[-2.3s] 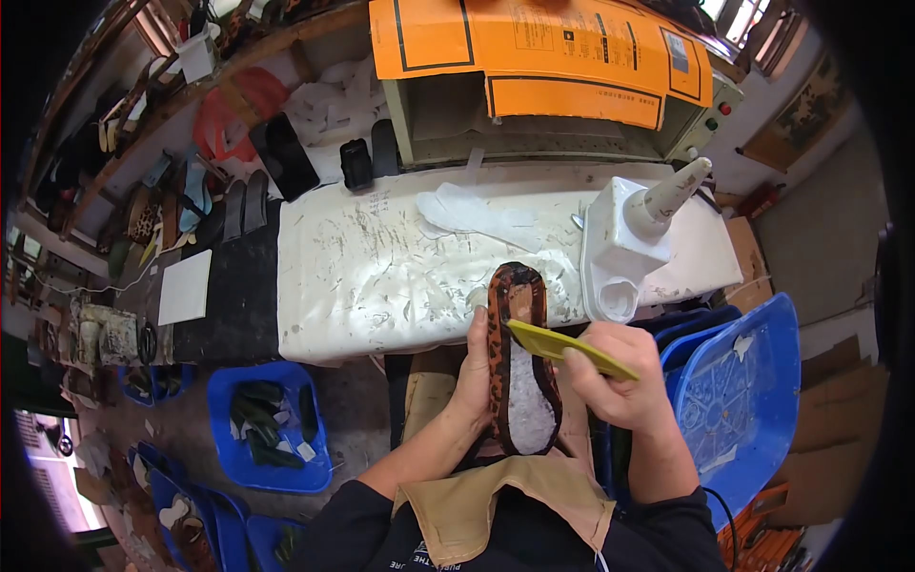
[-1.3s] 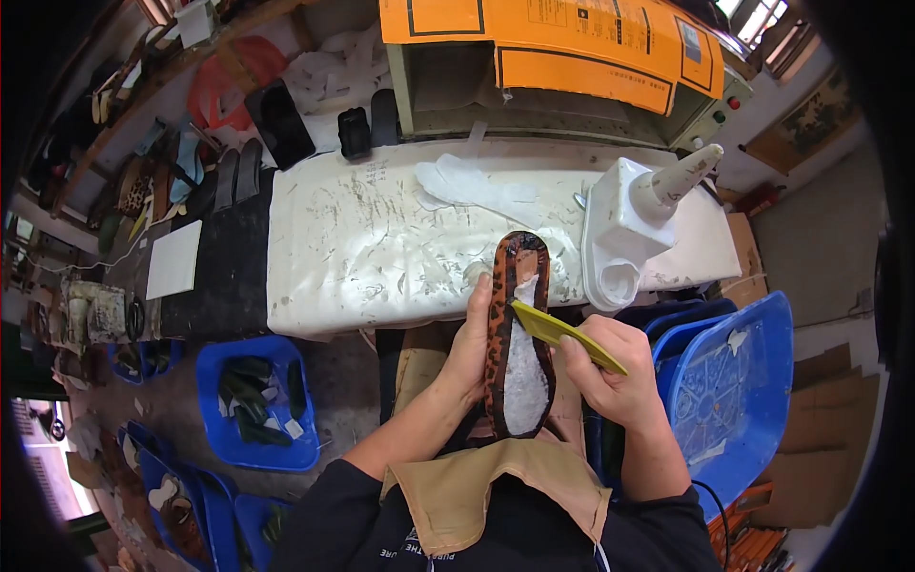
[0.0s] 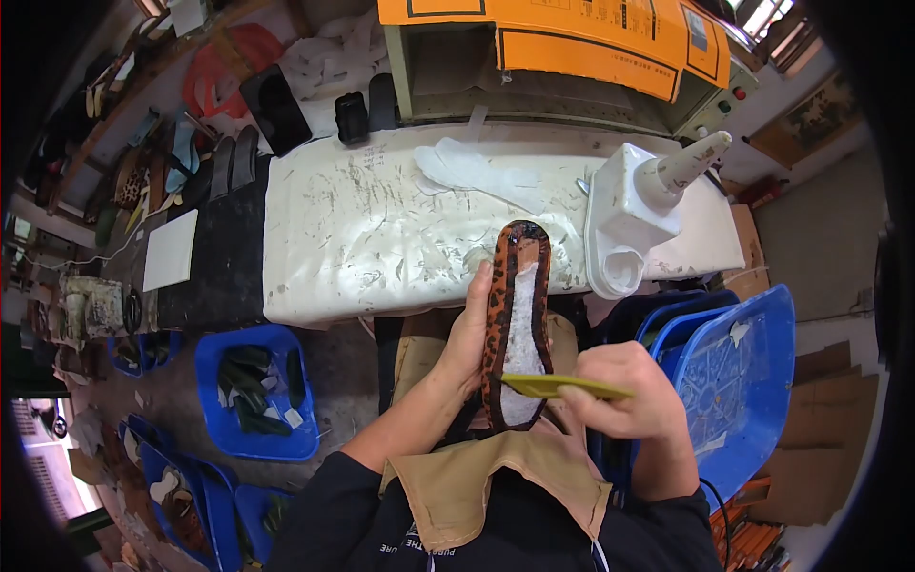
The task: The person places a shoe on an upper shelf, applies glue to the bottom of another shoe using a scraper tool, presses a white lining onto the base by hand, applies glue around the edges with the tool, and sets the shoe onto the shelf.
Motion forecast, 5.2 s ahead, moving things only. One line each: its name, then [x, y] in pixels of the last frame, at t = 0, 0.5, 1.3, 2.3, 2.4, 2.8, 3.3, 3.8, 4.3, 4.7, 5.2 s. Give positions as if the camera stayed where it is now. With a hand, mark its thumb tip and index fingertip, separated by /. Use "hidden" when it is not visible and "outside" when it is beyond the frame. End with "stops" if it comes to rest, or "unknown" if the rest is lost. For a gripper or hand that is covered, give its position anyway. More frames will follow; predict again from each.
leopard-print shoe: [518, 326] [521, 331] [519, 333] [510, 358] [510, 360] [503, 359] [510, 346] [514, 329] [515, 317] [513, 307] [498, 275]
yellow-green glue scraper brush: [563, 386] [583, 304] [571, 347] [607, 308] [629, 265] [600, 318] [621, 304] [610, 298] [604, 310] [605, 305] [659, 297]
left hand: [482, 265]/[533, 285] [494, 267]/[540, 294] [494, 267]/[539, 288] [512, 289]/[545, 330] [516, 292]/[548, 332] [511, 288]/[543, 328] [506, 278]/[545, 316] [489, 261]/[542, 287] [484, 245]/[534, 260] [481, 237]/[532, 252] [460, 216]/[509, 227]
right hand: [571, 385]/[580, 388] [585, 317]/[590, 325] [574, 357]/[583, 364] [626, 297]/[627, 301] [629, 294]/[629, 297] [630, 275]/[630, 275] [628, 289]/[637, 300] [617, 286]/[621, 300] [594, 310]/[599, 323] [607, 320]/[609, 328] [661, 306]/[651, 321]

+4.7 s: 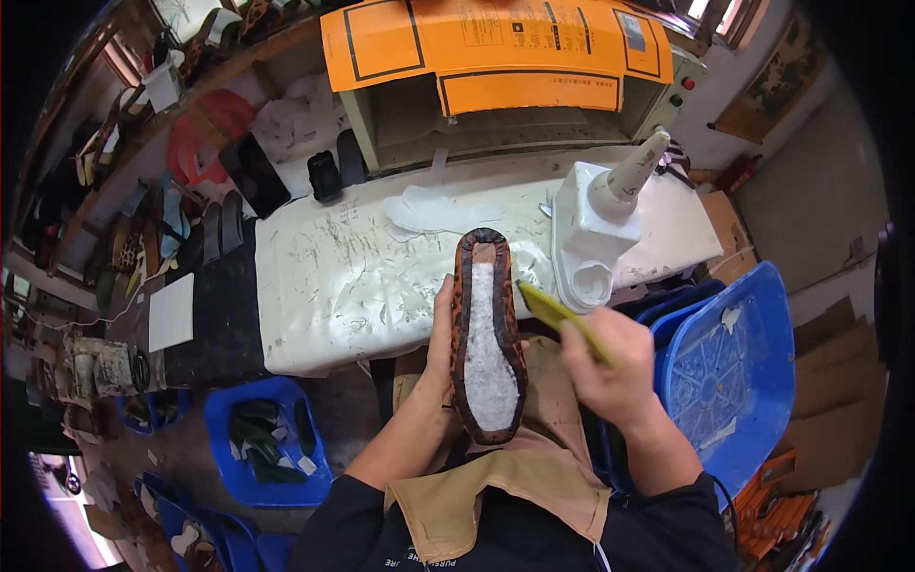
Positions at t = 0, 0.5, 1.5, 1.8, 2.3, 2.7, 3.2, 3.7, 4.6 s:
leopard-print shoe: [486, 336] [468, 308] [480, 299] [491, 303] [487, 310] [487, 311] [486, 311] [490, 307] [494, 312]
yellow-green glue scraper brush: [565, 322] [622, 304] [610, 298] [559, 321] [535, 340] [531, 355] [526, 378] [553, 327] [549, 353]
left hand: [447, 276]/[498, 283] [426, 260]/[474, 263] [446, 259]/[492, 265] [465, 263]/[501, 267] [466, 267]/[497, 272] [465, 268]/[497, 274] [464, 262]/[502, 274] [471, 268]/[499, 273] [476, 278]/[496, 275]
right hand: [569, 335]/[572, 342] [625, 312]/[618, 328] [619, 297]/[606, 312] [568, 320]/[557, 336] [535, 350]/[545, 363] [534, 363]/[541, 373] [531, 382]/[539, 389] [558, 339]/[563, 353] [549, 358]/[561, 367]

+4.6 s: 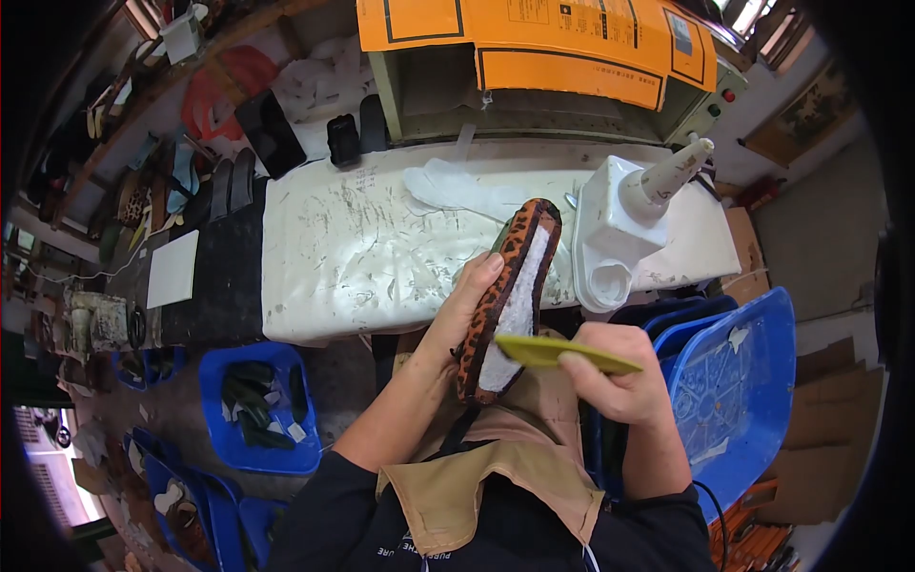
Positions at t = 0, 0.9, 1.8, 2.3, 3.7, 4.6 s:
leopard-print shoe: [509, 300] [507, 302] [424, 249] [365, 219] [454, 255] [465, 263]
yellow-green glue scraper brush: [565, 353] [563, 352] [641, 297] [628, 293] [502, 307] [497, 329]
left hand: [495, 263]/[515, 262] [492, 256]/[523, 267] [380, 246]/[438, 209] [338, 245]/[396, 191] [492, 266]/[448, 211] [504, 289]/[488, 229]
right hand: [564, 358]/[575, 369] [562, 367]/[572, 375] [641, 302]/[637, 313] [628, 301]/[629, 306] [499, 321]/[500, 340] [505, 346]/[506, 342]

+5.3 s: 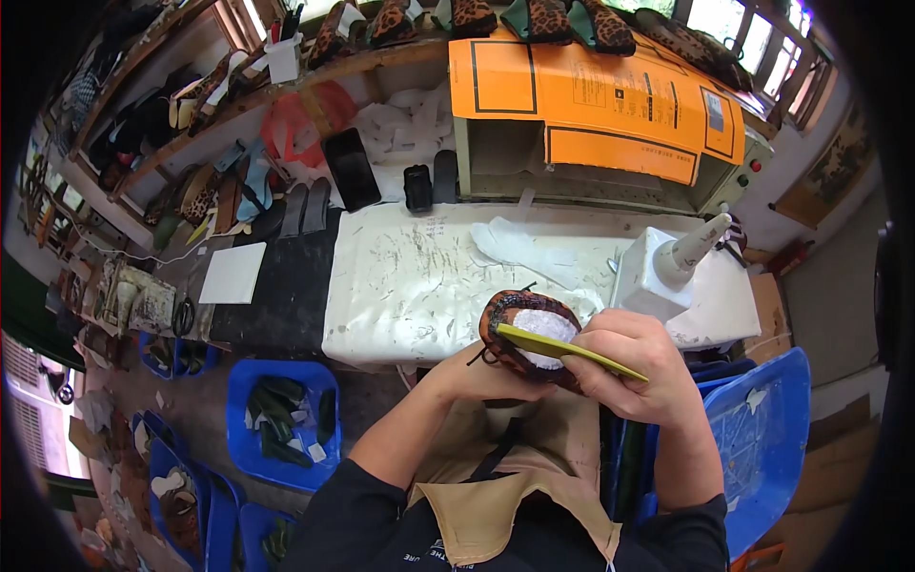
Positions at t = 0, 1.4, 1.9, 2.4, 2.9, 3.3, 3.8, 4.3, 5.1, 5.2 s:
leopard-print shoe: [533, 336] [528, 336] [525, 351] [529, 351] [529, 352] [529, 354] [520, 378] [523, 388] [521, 379] [518, 379]
yellow-green glue scraper brush: [566, 352] [629, 318] [591, 310] [583, 328] [580, 345] [577, 359] [635, 311] [616, 309] [639, 302] [634, 341]
left hand: [545, 384]/[556, 350] [509, 310]/[542, 308] [495, 309]/[540, 319] [503, 307]/[547, 321] [505, 306]/[550, 322] [509, 310]/[549, 320] [514, 326]/[544, 347] [520, 335]/[541, 358] [506, 333]/[534, 351] [503, 335]/[533, 350]
right hand: [573, 366]/[576, 359] [624, 333]/[630, 347] [589, 321]/[596, 337] [585, 337]/[593, 348] [583, 355]/[594, 363] [581, 367]/[595, 375] [639, 312]/[643, 315] [617, 330]/[617, 326] [641, 312]/[645, 318] [631, 333]/[635, 339]

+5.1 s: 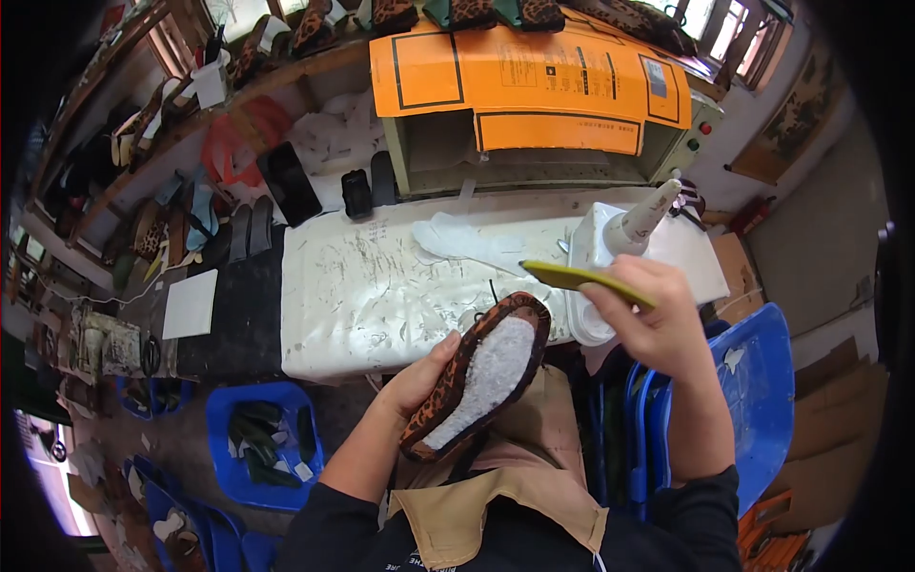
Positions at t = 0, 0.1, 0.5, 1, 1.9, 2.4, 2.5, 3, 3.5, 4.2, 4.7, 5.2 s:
leopard-print shoe: [479, 375] [477, 375] [480, 374] [486, 373] [490, 350] [483, 336] [481, 333] [464, 321] [493, 348] [495, 343] [499, 346] [503, 350]
yellow-green glue scraper brush: [586, 283] [586, 325] [587, 290] [561, 317] [594, 314] [577, 328] [541, 364] [542, 382] [519, 390] [506, 393] stops
left hand: [456, 331]/[490, 344] [453, 333]/[489, 343] [450, 333]/[490, 340] [445, 337]/[494, 334] [441, 304]/[505, 306] [436, 291]/[500, 290] [434, 290]/[496, 286] [416, 286]/[479, 285] [492, 288]/[524, 324] [490, 285]/[523, 317] [500, 289]/[530, 321] [503, 293]/[533, 323]
right hand: [589, 294]/[595, 300] [581, 317]/[587, 322] [586, 300]/[592, 310] [571, 324]/[578, 334] [581, 322]/[585, 336] [558, 349]/[565, 359] [547, 373]/[556, 382] [542, 392]/[551, 402] [522, 393]/[528, 406] [509, 391]/[516, 405] [506, 396]/[509, 407] [514, 396]/[512, 404]

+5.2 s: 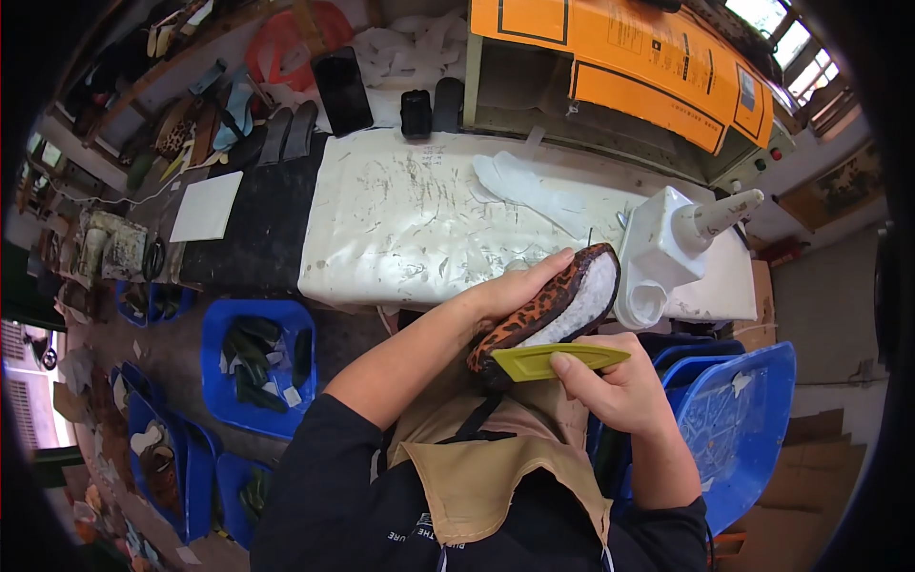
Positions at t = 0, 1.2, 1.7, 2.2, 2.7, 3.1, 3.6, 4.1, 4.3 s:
leopard-print shoe: [549, 310] [485, 239] [485, 239] [506, 289] [503, 341] [397, 250] [350, 237] [364, 179] outside
yellow-green glue scraper brush: [558, 360] [639, 331] [611, 334] [610, 282] [624, 297] [653, 285] [655, 308] [682, 324] [692, 323]
left hand: [565, 251]/[584, 290] [421, 209]/[478, 183] [414, 216]/[460, 181] [448, 244]/[511, 235] [465, 292]/[511, 293] [377, 209]/[395, 226] [333, 297]/[354, 295] [358, 279]/[363, 251] [407, 29]/[432, 5]
right hand: [570, 364]/[563, 373] [634, 341]/[624, 361] [598, 346]/[599, 363] [627, 297]/[624, 318] [656, 291]/[655, 308] [657, 290]/[648, 312] [661, 315]/[648, 327] [692, 330]/[677, 338] [701, 330]/[687, 334]

